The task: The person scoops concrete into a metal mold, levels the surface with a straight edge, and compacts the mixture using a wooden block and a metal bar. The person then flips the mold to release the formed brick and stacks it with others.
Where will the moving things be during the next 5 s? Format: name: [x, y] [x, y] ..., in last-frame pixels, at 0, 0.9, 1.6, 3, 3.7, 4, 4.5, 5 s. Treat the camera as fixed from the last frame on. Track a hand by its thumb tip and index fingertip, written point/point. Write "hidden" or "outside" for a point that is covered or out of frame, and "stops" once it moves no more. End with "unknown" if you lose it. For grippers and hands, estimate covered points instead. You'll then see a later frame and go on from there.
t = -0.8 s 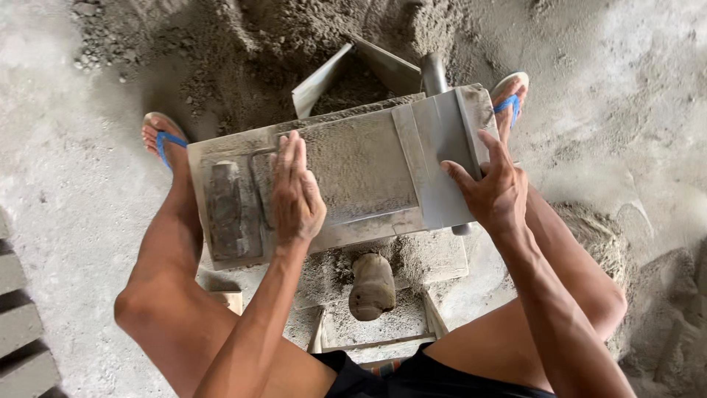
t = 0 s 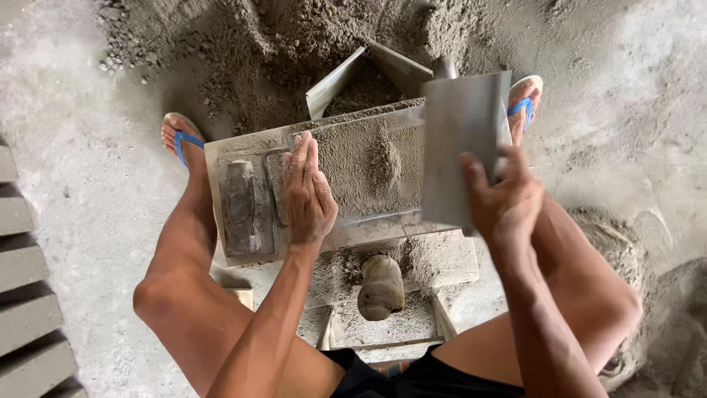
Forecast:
flat metal scraper plate: [464, 147] outside hidden [647, 329] stops
round metal bar: [445, 69] [445, 69] [445, 69] [462, 152] [462, 154] [473, 202] [413, 186] [386, 222]
wooden press block with handle: [245, 207] [245, 207] [245, 207] [366, 173] [388, 167] [385, 167] [353, 185] [342, 180]
left hand: [318, 178]/[316, 145] [640, 219]/[647, 213] [633, 231]/[628, 228] [371, 198]/[346, 165] [402, 194]/[384, 154] [411, 193]/[389, 146] [374, 218]/[340, 150] [363, 222]/[331, 157]
right hand: [449, 165]/[478, 158] outside outside [490, 177]/[480, 182] [486, 189]/[482, 177] [498, 189]/[496, 176] [402, 183]/[404, 192] [364, 196]/[380, 217]

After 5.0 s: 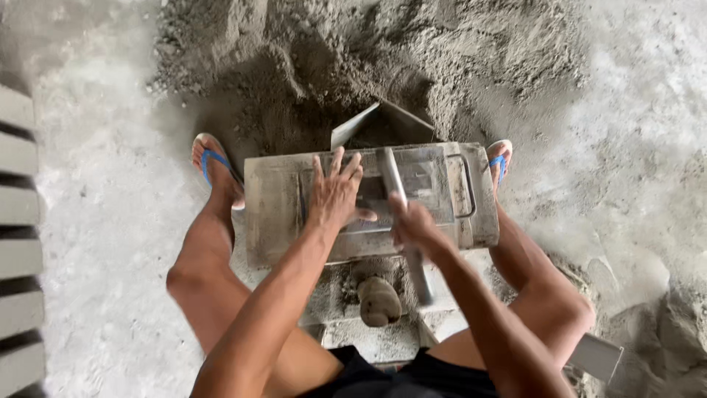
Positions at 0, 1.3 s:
round metal bar: [404, 224] [415, 210]
wooden press block with handle: [365, 199] [381, 202]
right hand: [391, 203]/[397, 225] [408, 200]/[405, 221]

